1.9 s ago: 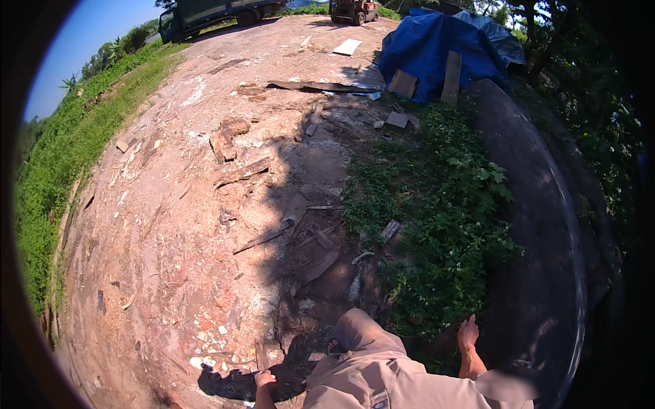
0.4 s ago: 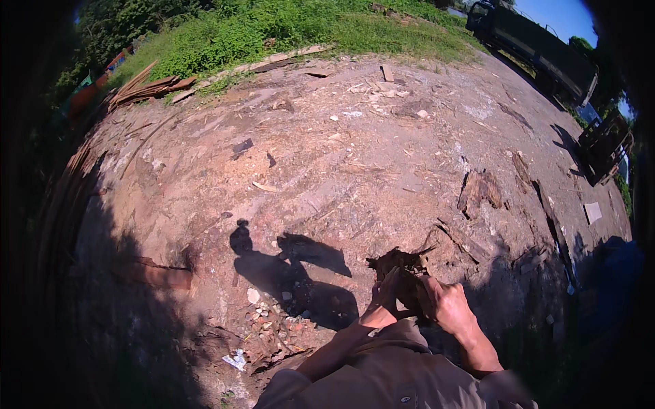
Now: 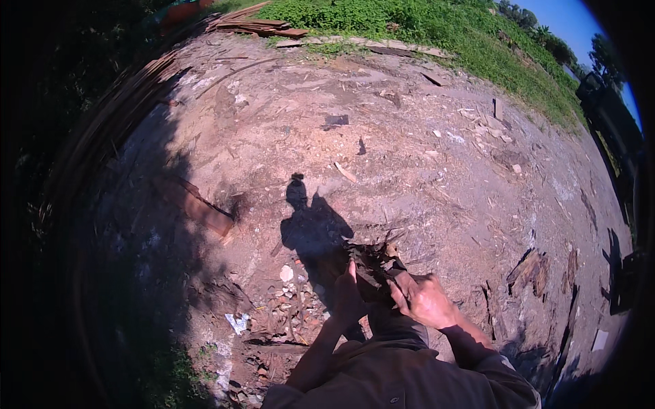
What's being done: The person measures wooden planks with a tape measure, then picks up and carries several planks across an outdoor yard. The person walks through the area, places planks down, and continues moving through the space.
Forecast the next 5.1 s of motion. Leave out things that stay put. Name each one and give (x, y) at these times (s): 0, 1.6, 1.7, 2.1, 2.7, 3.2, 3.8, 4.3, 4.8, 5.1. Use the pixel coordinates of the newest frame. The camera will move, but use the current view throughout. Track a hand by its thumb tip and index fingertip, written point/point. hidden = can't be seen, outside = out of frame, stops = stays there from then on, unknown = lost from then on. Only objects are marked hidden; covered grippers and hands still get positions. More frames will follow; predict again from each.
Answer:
dark rough slab of bark-covered wood: (377, 271) (222, 112) (201, 112) (147, 113) hidden hidden hidden hidden hidden hidden
left hand: (381, 300)/(354, 264) (208, 220)/(206, 218) (216, 221)/(217, 223) (196, 208)/(201, 210) (130, 232)/(137, 238) (83, 251)/(82, 261) (174, 176)/(180, 176) (140, 226)/(147, 230) (82, 241)/(83, 252) (90, 245)/(93, 258)
right hand: (395, 293)/(397, 283) (217, 81)/(219, 79) (196, 79)/(196, 77) (151, 97)/(150, 92) (136, 160)/(138, 160) (116, 188)/(119, 191) (126, 191)/(129, 191) (126, 204)/(128, 204) (127, 186)/(129, 187) (129, 187)/(130, 188)

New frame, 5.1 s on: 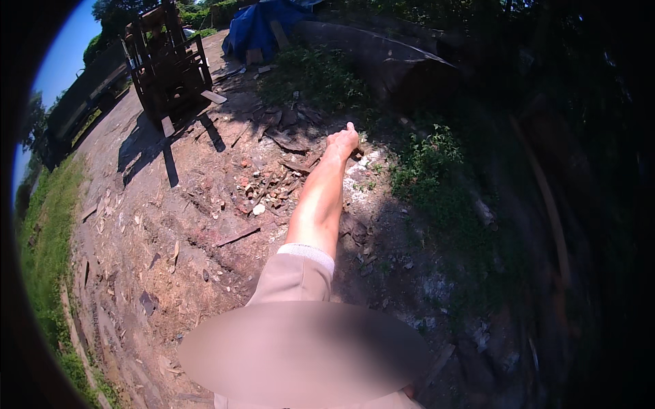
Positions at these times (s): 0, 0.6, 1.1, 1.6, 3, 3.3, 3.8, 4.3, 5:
left hand: (349, 132)/(347, 127) (290, 351)/(287, 355) (319, 312)/(312, 303) (306, 335)/(300, 338) (312, 321)/(313, 316) (314, 316)/(315, 312) (306, 302)/(308, 297) (295, 340)/(298, 341) (292, 352)/(291, 356)
right hand: (407, 376)/(406, 374) (426, 366)/(429, 360) (413, 344)/(411, 345) (411, 363)/(407, 367) (407, 359)/(406, 359) (406, 356)/(403, 357) (399, 341)/(398, 342) (410, 329)/(410, 329) (400, 346)/(398, 348)

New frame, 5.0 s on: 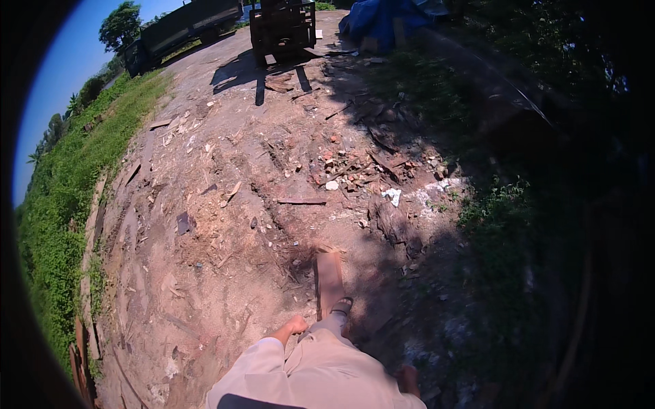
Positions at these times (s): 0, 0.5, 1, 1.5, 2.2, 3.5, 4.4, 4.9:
left hand: (306, 326)/(303, 330) (322, 316)/(319, 318) (310, 321)/(308, 324) (311, 317)/(312, 317) (317, 314)/(317, 314) (320, 313)/(318, 316) stops
right hand: (403, 365)/(400, 367) (399, 363)/(402, 364) (403, 351)/(402, 353) (398, 361)/(397, 362) (397, 356)/(395, 360) (409, 346)/(407, 349) (405, 349)/(404, 351) (403, 357)/(399, 357)

